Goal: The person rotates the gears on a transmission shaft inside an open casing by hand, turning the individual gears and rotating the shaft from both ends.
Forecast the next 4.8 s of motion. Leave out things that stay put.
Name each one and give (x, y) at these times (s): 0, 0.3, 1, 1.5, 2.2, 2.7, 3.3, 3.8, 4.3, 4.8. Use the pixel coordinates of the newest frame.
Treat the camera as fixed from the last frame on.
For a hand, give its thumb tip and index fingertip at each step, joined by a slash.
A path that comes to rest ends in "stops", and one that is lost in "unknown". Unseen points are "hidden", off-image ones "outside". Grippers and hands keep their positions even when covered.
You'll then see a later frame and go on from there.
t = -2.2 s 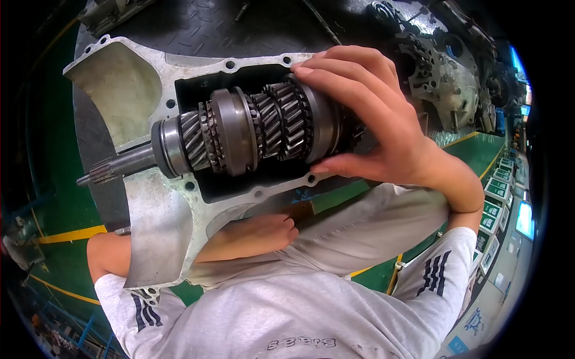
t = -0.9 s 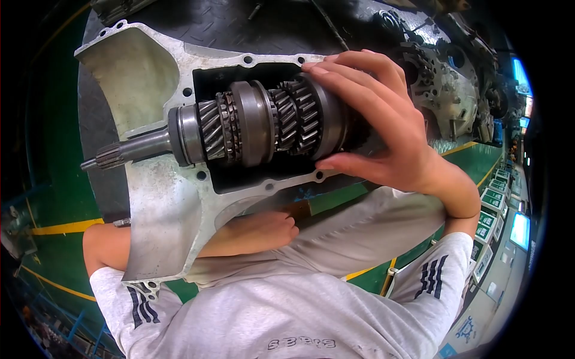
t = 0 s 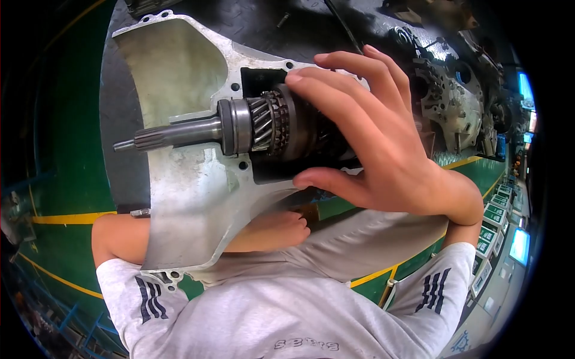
steel transmission shaft with gears: (314, 126) (310, 122) (305, 125) (306, 124) (304, 124) (303, 125) (305, 125) (304, 125) (303, 125) (314, 123)
left hand: (281, 233)/(285, 228) (279, 234)/(283, 228) (282, 235)/(287, 227) (285, 234)/(291, 225) (289, 235)/(296, 224) (293, 235)/(299, 223) (296, 235)/(303, 221) (299, 233)/(306, 218) (300, 232)/(308, 215) (302, 229)/(309, 212)
right hand: (310, 173)/(300, 81) (302, 160)/(287, 80) (295, 164)/(283, 80) (301, 160)/(279, 81) (299, 154)/(273, 83) (303, 152)/(276, 88) (303, 149)/(278, 86) (301, 150)/(278, 88) (300, 150)/(277, 87) (325, 159)/(292, 73)

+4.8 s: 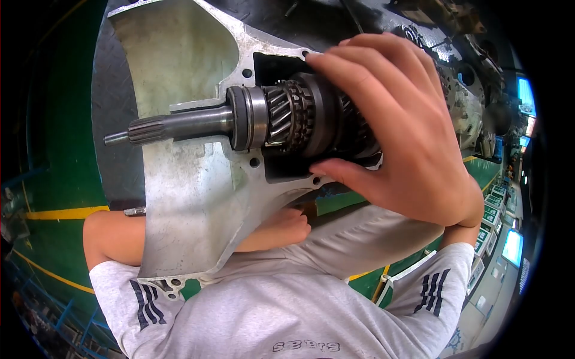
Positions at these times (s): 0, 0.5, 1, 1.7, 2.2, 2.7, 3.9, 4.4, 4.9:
left hand: (312, 230)/(319, 211) (314, 228)/(318, 207) (314, 227)/(318, 203) (314, 222)/(318, 198) (313, 224)/(317, 198) unknown
right hand: (342, 157)/(318, 61) (333, 157)/(306, 67) (323, 157)/(299, 68) (314, 146)/(302, 70) (315, 145)/(308, 76) (326, 153)/(304, 68) (316, 145)/(306, 79) (316, 146)/(302, 75) (326, 131)/(298, 69)

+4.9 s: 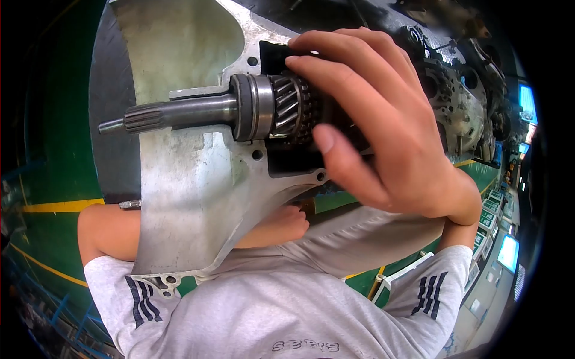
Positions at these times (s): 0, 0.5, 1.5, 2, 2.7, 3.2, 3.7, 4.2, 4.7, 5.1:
steel transmission shaft with gears: (333, 111) (335, 111) (336, 110) (335, 112) (337, 111) (338, 109) (334, 111) (335, 110) (289, 92) (305, 96)
left hand: (319, 212)/(319, 172) (318, 219)/(318, 173) (325, 227)/(325, 188) (310, 242)/(316, 212) (288, 246)/(297, 225) (276, 252)/(287, 237) (273, 247)/(284, 237) (289, 245)/(299, 237) (127, 152)/(131, 80) (149, 128)/(151, 92)
right hand: (333, 125)/(307, 59) (375, 105)/(320, 68) (318, 153)/(297, 53) (317, 162)/(298, 57) (324, 154)/(299, 55) (326, 148)/(294, 56) (316, 152)/(285, 54) (402, 141)/(408, 66) (399, 141)/(400, 137) (396, 125)/(397, 116)

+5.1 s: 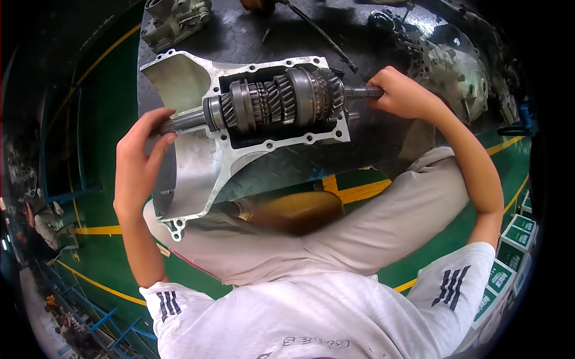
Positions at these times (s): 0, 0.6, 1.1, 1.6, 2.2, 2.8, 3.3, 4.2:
left hand: (170, 133)/(169, 115) (173, 130)/(171, 118) (177, 133)/(168, 133) (180, 138)/(184, 125) (167, 127)/(177, 107) (167, 121)/(174, 105) (167, 122)/(176, 104) (164, 122)/(175, 100)
right hand: (371, 103)/(372, 96) (363, 91)/(371, 94) (370, 117)/(384, 113) (363, 105)/(373, 95) (368, 94)/(361, 85) (364, 103)/(359, 85) (367, 107)/(375, 99) (368, 96)/(369, 86)

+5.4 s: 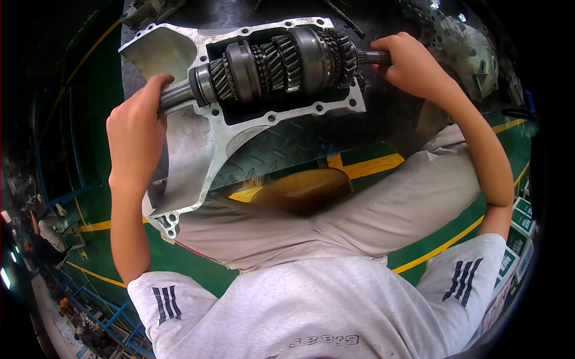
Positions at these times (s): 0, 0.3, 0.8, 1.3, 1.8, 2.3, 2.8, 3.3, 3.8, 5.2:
left hand: (154, 107)/(165, 79) (161, 121)/(168, 104) (169, 119)/(169, 97) (158, 117)/(155, 86) (156, 116)/(138, 101) (139, 95)/(150, 124) (158, 114)/(145, 103) (148, 109)/(149, 100) (154, 113)/(150, 100) (156, 124)/(145, 106)
right hand: (376, 60)/(374, 54) (377, 62)/(381, 50) (372, 62)/(377, 57) (393, 68)/(389, 49) (410, 68)/(389, 31) (399, 54)/(387, 46) (395, 64)/(398, 61) (392, 54)/(392, 66) (369, 61)/(391, 66) (409, 72)/(396, 48)

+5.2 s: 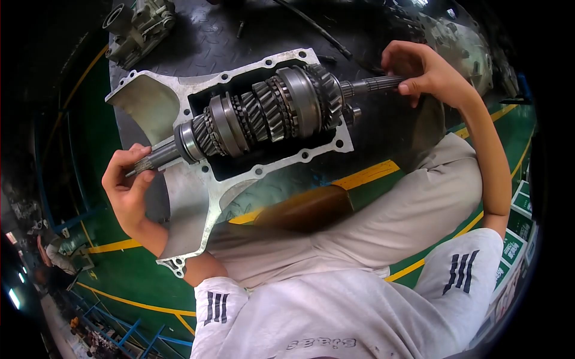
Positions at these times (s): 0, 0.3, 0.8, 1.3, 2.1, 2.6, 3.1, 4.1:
left hand: (155, 172)/(142, 154) (153, 175)/(140, 153) (153, 177)/(141, 153) (144, 181)/(142, 159) (152, 178)/(143, 158) (149, 171)/(144, 158) (144, 167)/(146, 151) (141, 170)/(150, 152)
right hand: (399, 95)/(385, 68) (396, 90)/(389, 73) (385, 91)/(382, 81) (389, 95)/(383, 78) (372, 104)/(378, 79) (359, 91)/(374, 93) (353, 81)/(392, 95) (356, 98)/(390, 99)

